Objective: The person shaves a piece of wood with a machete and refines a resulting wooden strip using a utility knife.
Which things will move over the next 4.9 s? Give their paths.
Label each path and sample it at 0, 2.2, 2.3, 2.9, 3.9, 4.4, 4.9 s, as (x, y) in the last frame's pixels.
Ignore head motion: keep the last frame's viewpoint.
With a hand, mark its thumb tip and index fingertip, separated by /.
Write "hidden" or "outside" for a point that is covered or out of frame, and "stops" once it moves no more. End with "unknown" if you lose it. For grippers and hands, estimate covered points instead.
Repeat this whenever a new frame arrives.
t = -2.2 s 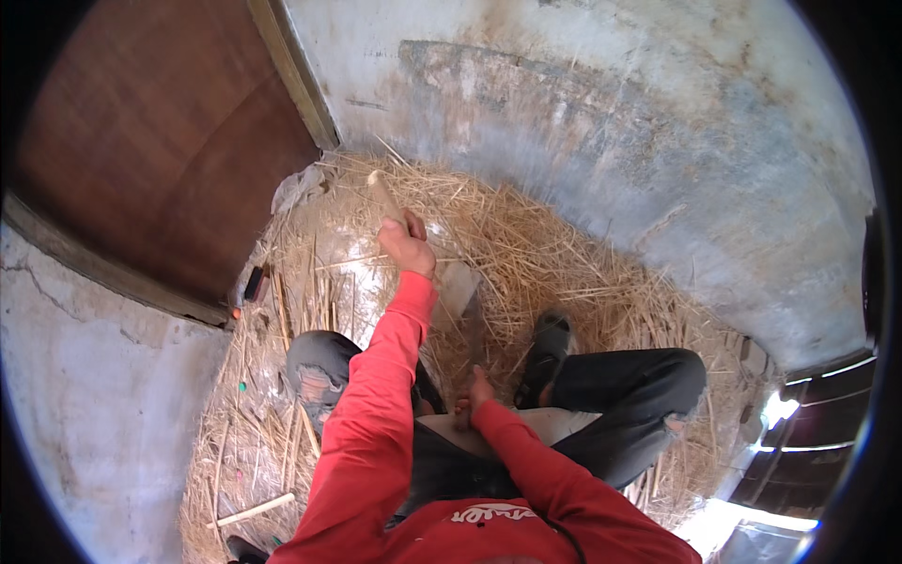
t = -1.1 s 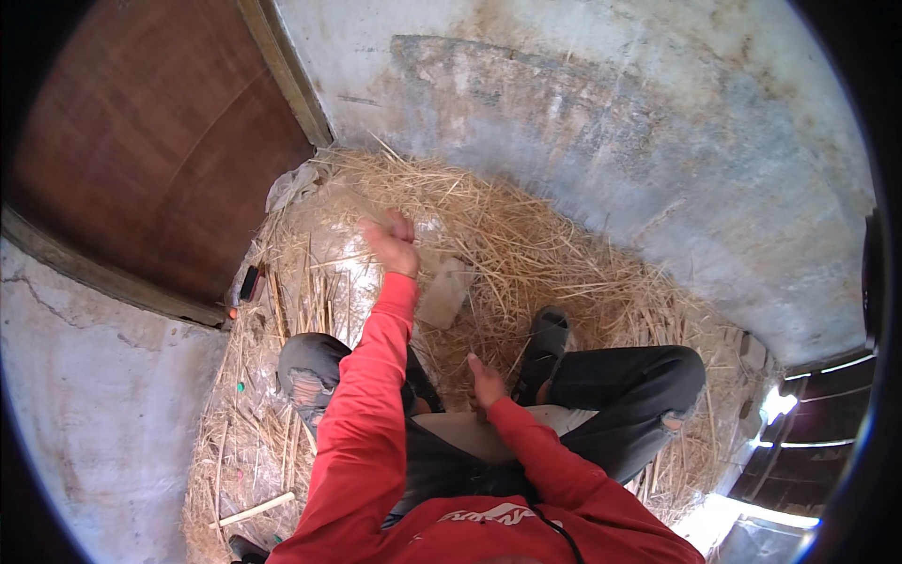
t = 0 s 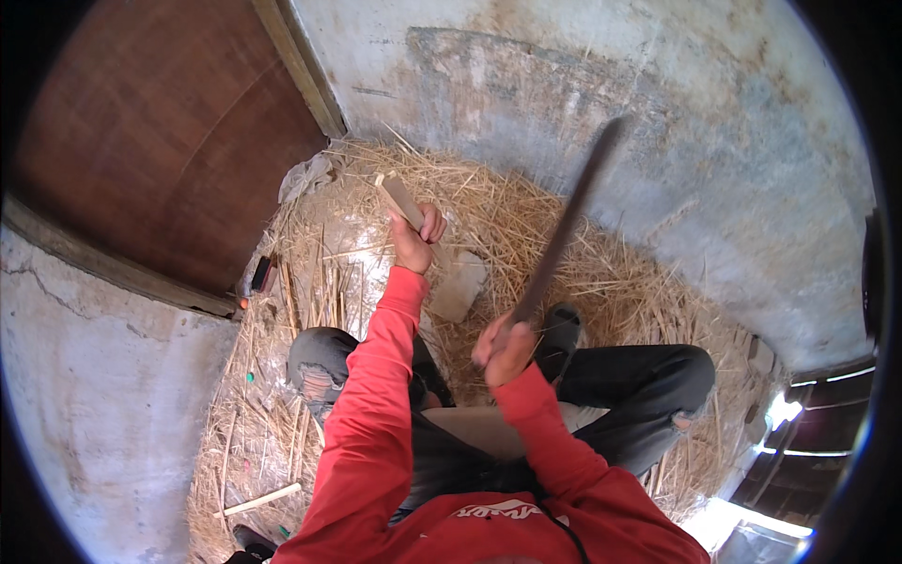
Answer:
machete with dark blade: (558, 247) (467, 287) (472, 266) (516, 262) (500, 340) (485, 317) (646, 266)
pale wooden strip: (417, 223) (404, 208) (410, 211) (396, 207) (386, 207) (400, 205) (395, 207)
left hand: (381, 208)/(420, 236) (397, 191)/(417, 219) (400, 192)/(419, 221) (383, 195)/(406, 222) stops
right hand: (520, 321)/(491, 335) (493, 318)/(484, 357) (499, 305)/(486, 346) (533, 293)/(509, 323) (505, 339)/(490, 363) (499, 337)/(481, 361) (576, 298)/(523, 300)

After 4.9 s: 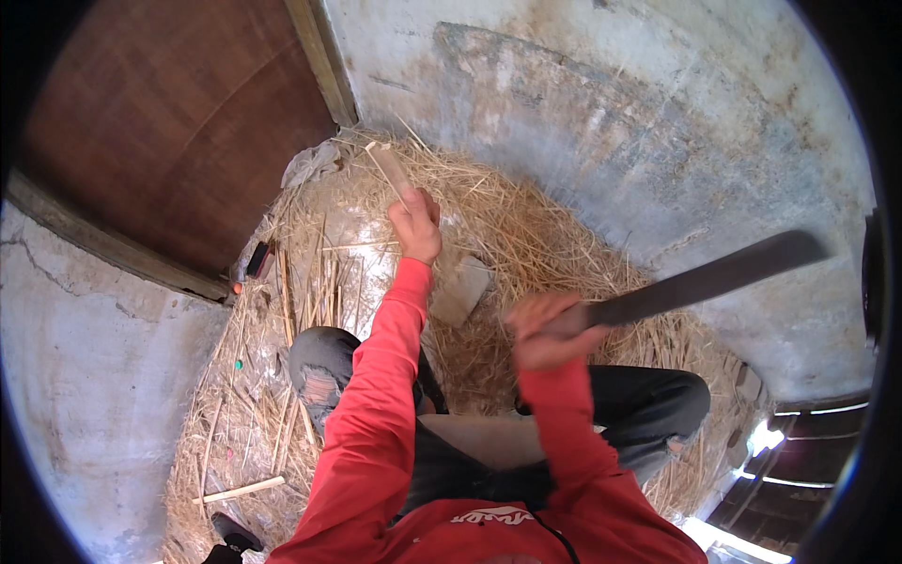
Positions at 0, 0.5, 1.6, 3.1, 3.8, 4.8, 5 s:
machete with dark blade: (662, 296) (658, 229) (545, 228) (648, 217) (605, 282) (624, 205) (484, 326)
pale wooden strip: (413, 209) (414, 209) (411, 205) (416, 210) (416, 205) (382, 215) (396, 209)
left hand: (406, 188)/(422, 220) (410, 187)/(424, 220) (412, 186)/(421, 217) (413, 190)/(424, 221) (415, 183)/(427, 217) (371, 184)/(388, 215) (390, 182)/(401, 216)
right hand: (591, 322)/(537, 318) (635, 288)/(571, 297) (543, 281)/(517, 307) (551, 264)/(550, 291) (499, 325)/(501, 331) (535, 287)/(541, 303) (472, 361)/(476, 366)

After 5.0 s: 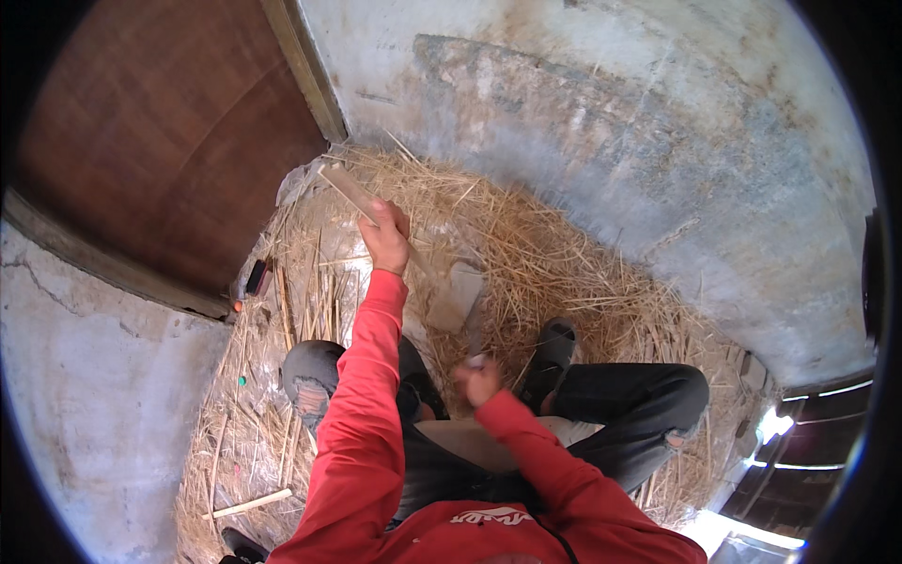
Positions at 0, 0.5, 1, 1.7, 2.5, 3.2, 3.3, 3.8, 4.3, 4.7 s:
machete with dark blade: (476, 331) (596, 269) (518, 244) (507, 254) (590, 225) (490, 269) (500, 273) (483, 290) (492, 271) (483, 297)
pale wooden strip: (382, 223) (393, 229) (413, 240) (426, 239) (424, 237) (421, 240) (426, 237) (413, 234) stops
left hand: (374, 198)/(387, 230) (380, 208)/(399, 238) (414, 214)/(425, 245) (430, 217)/(432, 245) (429, 216)/(435, 248) (427, 219)/(433, 249) (431, 217)/(436, 248) (413, 213)/(423, 244) (411, 213)/(426, 235) (413, 221)/(428, 239)
right hand: (467, 367)/(472, 371) (494, 335)/(497, 344) (493, 315)/(502, 330) (499, 308)/(495, 330) (552, 313)/(511, 327) (496, 326)/(485, 347) (484, 351)/(482, 355) (481, 360)/(472, 366) (502, 316)/(487, 343) (494, 338)/(483, 365)

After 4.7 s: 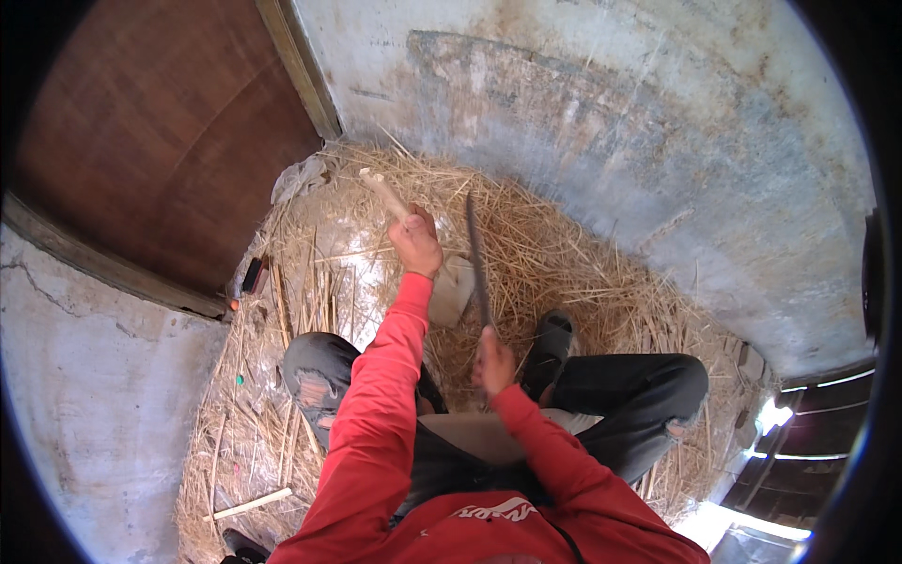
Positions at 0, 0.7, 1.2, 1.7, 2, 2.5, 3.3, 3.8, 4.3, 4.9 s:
machete with dark blade: (481, 289) (487, 333) (494, 310) (615, 262) (537, 255) (487, 325) (484, 265) (477, 326) (491, 319) (546, 226)
pale wooden strip: (410, 226) (410, 216) (416, 216) (416, 218) (392, 217) (403, 239) (421, 227) (409, 226) (407, 213) (420, 212)
left hand: (411, 212)/(426, 230) (414, 195)/(425, 222) (423, 194)/(430, 214) (425, 192)/(427, 212) (393, 187)/(409, 215) (400, 203)/(423, 229) (426, 195)/(431, 223) (406, 194)/(416, 220) (404, 194)/(423, 207) (417, 204)/(431, 222)
right hand: (493, 330)/(482, 358) (493, 349)/(481, 365) (511, 340)/(492, 357) (552, 324)/(513, 335) (548, 294)/(520, 321) (500, 357)/(489, 383) (498, 315)/(484, 343) (477, 356)/(471, 374) (490, 348)/(485, 370) (542, 278)/(520, 305)

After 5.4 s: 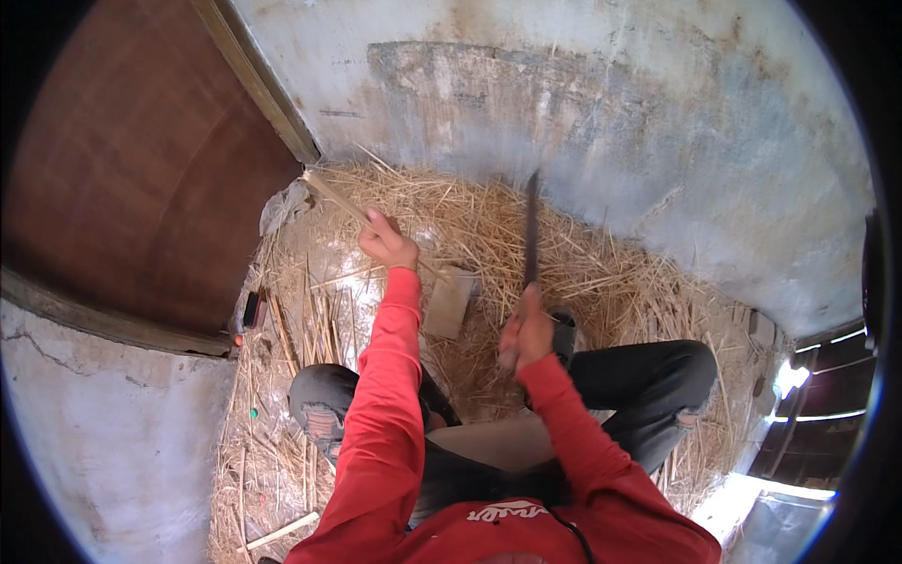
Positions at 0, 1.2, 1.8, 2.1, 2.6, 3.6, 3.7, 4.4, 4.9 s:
machete with dark blade: (531, 261) (562, 209) (584, 186) (478, 304) (469, 322) (473, 336) (470, 343) (473, 324) (472, 334)
pale wooden strip: (378, 228) (415, 211) (406, 215) (413, 213) (418, 207) (407, 216) (404, 217) (400, 227) (393, 233)
left hand: (371, 210)/(394, 232) (404, 205)/(424, 215) (397, 203)/(416, 213) (404, 204)/(424, 217) (415, 199)/(431, 215) (403, 206)/(422, 222) (401, 207)/(420, 223) (394, 209)/(412, 227) (387, 216)/(407, 234)
right hand: (535, 290)/(517, 317) (557, 266)/(530, 296) (543, 283)/(516, 309) (488, 344)/(483, 370) (480, 354)/(480, 383) (483, 365)/(479, 374) (483, 361)/(480, 376) (485, 358)/(476, 378) (478, 365)/(478, 375)

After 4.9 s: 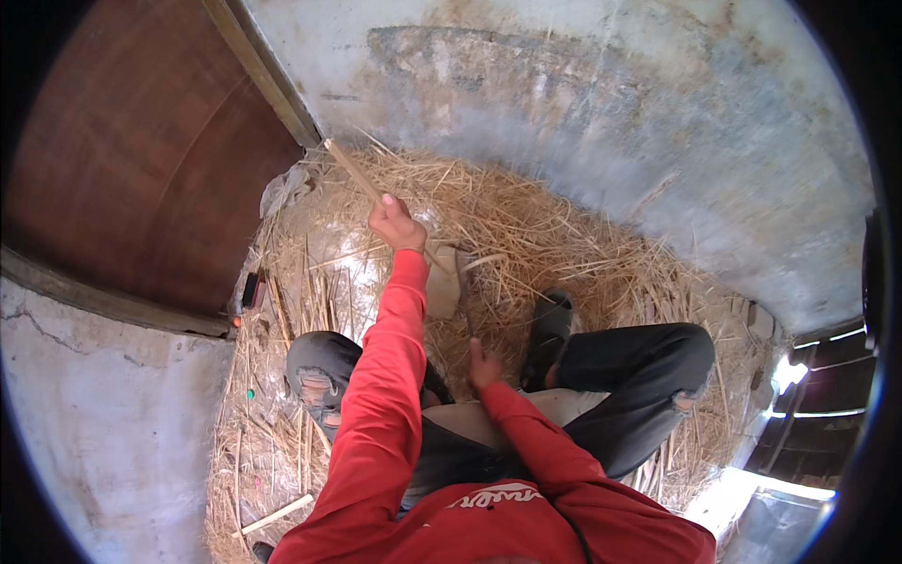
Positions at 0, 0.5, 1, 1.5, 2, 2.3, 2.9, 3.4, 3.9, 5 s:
machete with dark blade: (468, 313) (476, 310) (473, 310) (498, 304) (481, 291) (585, 239) (601, 237) (558, 204) (522, 264) (612, 218)
pale wooden strip: (389, 207) (385, 213) (350, 221) (392, 211) (402, 204) (407, 206) (401, 212) (403, 211) (402, 212) (387, 237)
left hand: (384, 190)/(403, 209) (373, 198)/(395, 215) (325, 216)/(355, 213) (391, 194)/(399, 204) (403, 189)/(412, 200) (409, 191)/(417, 204) (402, 198)/(413, 211) (409, 195)/(418, 211) (404, 196)/(413, 211) (239, 251)/(270, 245)
right hand: (474, 344)/(474, 355) (477, 340)/(474, 355) (481, 342)/(485, 358) (501, 333)/(499, 352) (495, 318)/(486, 349) (524, 308)/(501, 332) (528, 325)/(503, 344) (525, 295)/(505, 321) (520, 306)/(505, 331) (556, 257)/(558, 263)

